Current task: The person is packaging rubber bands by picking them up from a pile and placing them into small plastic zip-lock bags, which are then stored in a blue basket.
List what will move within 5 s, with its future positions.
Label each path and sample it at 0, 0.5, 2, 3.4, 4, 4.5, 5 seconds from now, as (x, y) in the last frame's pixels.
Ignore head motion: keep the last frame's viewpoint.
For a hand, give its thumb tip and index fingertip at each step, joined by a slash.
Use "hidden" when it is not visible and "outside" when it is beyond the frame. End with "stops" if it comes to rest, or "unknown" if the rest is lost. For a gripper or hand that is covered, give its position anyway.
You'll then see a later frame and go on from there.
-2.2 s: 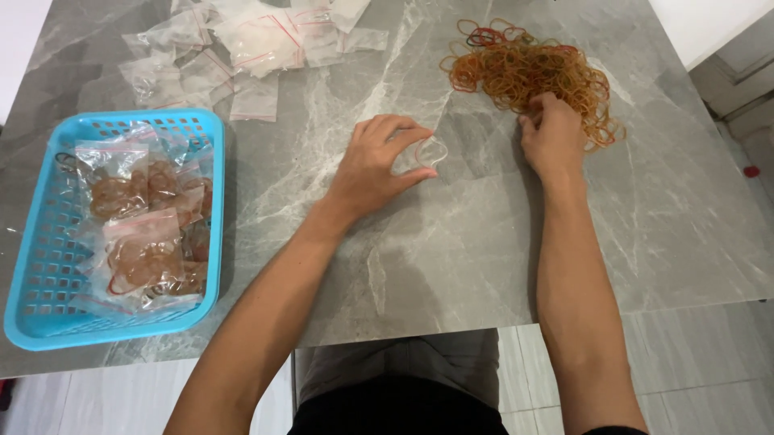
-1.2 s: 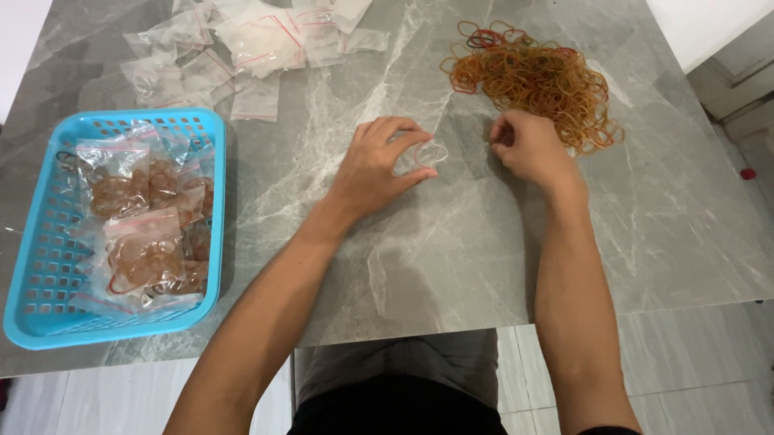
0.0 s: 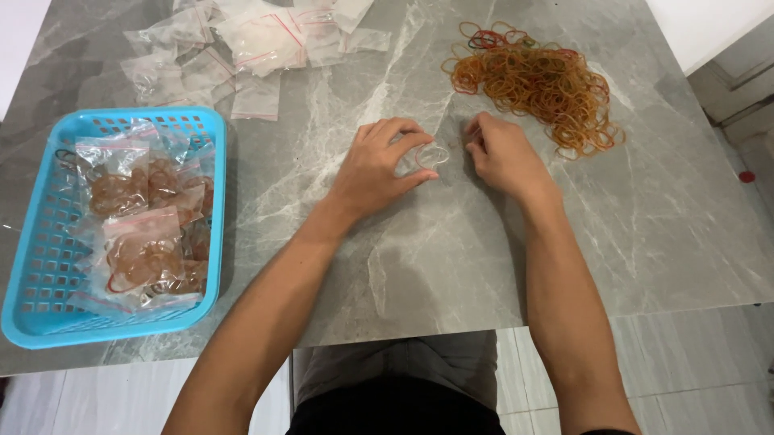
small clear zip-lock bag: (424, 157) (414, 152) (409, 150) (409, 143) stops
thin tan rubber band: (467, 140) (423, 149) hidden hidden hidden hidden hidden
thin tan rubber band: hidden hidden hidden hidden (477, 147) (455, 122) (425, 137)
left hand: (435, 172)/(431, 141) (430, 168)/(423, 135) (422, 157)/(420, 125) (425, 151)/(419, 125) (423, 152)/(418, 127) stops
right hand: (470, 147)/(471, 139) (434, 149)/(432, 143) (422, 147)/(417, 146) (549, 105)/(555, 111) (480, 148)/(476, 140) (465, 116)/(469, 119) (433, 131)/(429, 126)

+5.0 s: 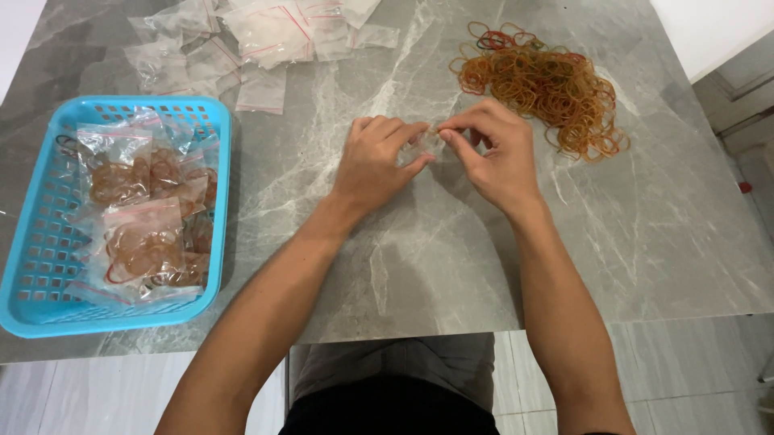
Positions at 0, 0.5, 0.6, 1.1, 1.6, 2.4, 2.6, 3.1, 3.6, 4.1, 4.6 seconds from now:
thin tan rubber band: (433, 135) (425, 150) hidden hidden hidden hidden hidden hidden hidden hidden hidden
right hand: (441, 129)/(438, 124) (433, 156)/(428, 150) (433, 157)/(427, 148) (439, 142)/(432, 177) (426, 157)/(429, 176) (427, 152)/(424, 167) (426, 152)/(421, 162) (426, 145)/(420, 142) (431, 142)/(420, 144) (432, 137)/(425, 131) (489, 124)/(493, 113)

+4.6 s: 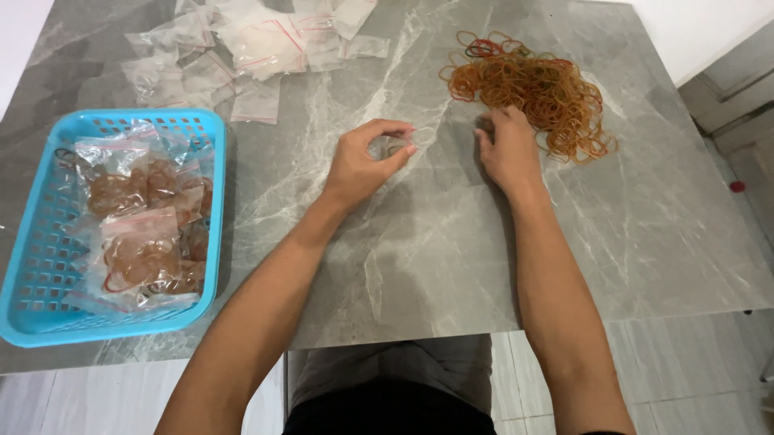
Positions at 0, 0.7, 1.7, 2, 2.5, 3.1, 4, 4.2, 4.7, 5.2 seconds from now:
thin tan rubber band: hidden hidden hidden hidden (484, 123) (416, 143) hidden hidden hidden hidden
right hand: (479, 129)/(484, 119) (497, 125)/(499, 117) (535, 94)/(530, 108) (527, 91)/(527, 114) (488, 122)/(488, 117) (419, 139)/(429, 135) (414, 148)/(416, 155) (410, 150)/(411, 159) (416, 149)/(410, 149) (466, 115)/(471, 103)

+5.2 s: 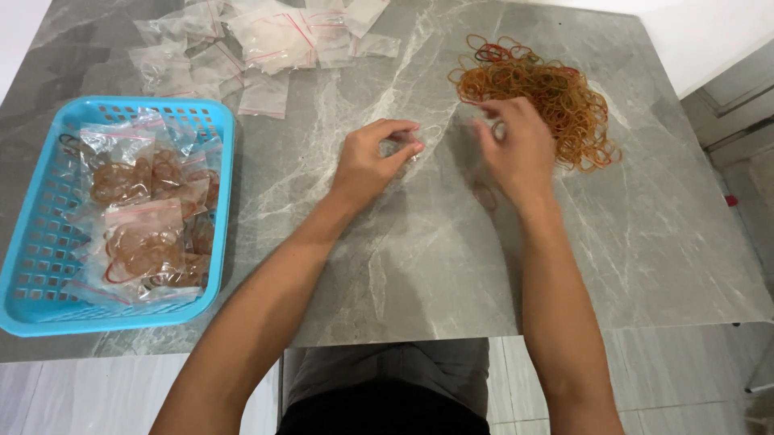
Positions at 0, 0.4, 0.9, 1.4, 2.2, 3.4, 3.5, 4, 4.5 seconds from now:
thin orange rubber band: hidden hidden hidden (518, 132) (449, 161) (445, 160) (449, 160) (429, 151) hidden
left hand: (420, 148)/(418, 129) (422, 149)/(420, 130) (422, 150)/(419, 131) (424, 152)/(419, 133) (424, 153)/(422, 134) (424, 155)/(424, 136) (425, 155)/(425, 136) (432, 161)/(435, 140) (429, 165)/(433, 141)
right hand: (476, 119)/(481, 106) (496, 141)/(511, 133) (511, 127)/(513, 127) (525, 121)/(524, 122) (451, 159)/(449, 144) (452, 171)/(450, 170) (453, 167)/(452, 163) (432, 161)/(431, 151) (440, 163)/(414, 167)

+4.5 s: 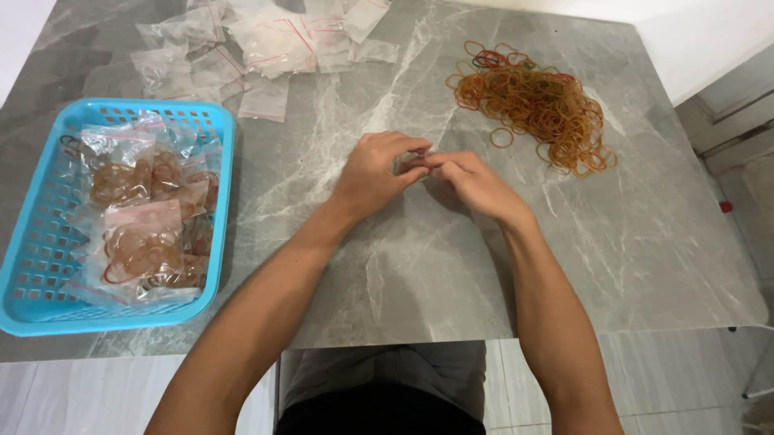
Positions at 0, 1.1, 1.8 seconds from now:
small clear zip-lock bag: (410, 162) (427, 160) (427, 160)
left hand: (426, 169)/(430, 145) (418, 149)/(420, 137) (415, 146)/(421, 138)
right hand: (438, 167)/(411, 171) (432, 152)/(436, 146) (438, 139)/(430, 154)

